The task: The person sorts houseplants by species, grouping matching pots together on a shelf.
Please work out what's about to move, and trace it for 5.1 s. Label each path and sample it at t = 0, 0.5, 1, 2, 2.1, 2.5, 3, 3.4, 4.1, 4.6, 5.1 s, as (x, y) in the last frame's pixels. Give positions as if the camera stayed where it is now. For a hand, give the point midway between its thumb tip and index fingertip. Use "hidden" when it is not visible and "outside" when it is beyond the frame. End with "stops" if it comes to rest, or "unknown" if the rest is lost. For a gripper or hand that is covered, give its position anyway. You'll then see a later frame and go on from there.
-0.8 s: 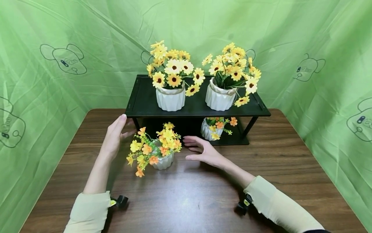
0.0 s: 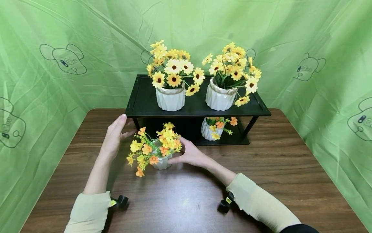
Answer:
white pot of orange and yellow flowers: (158, 150) (157, 150) (157, 150) (163, 142) (164, 141) (167, 135) (169, 132) (168, 131) stops
right hand: (166, 149) (160, 154) (159, 154) (165, 146) (166, 144) (170, 137) (173, 137) (174, 135) (176, 132) (177, 132) (174, 132)

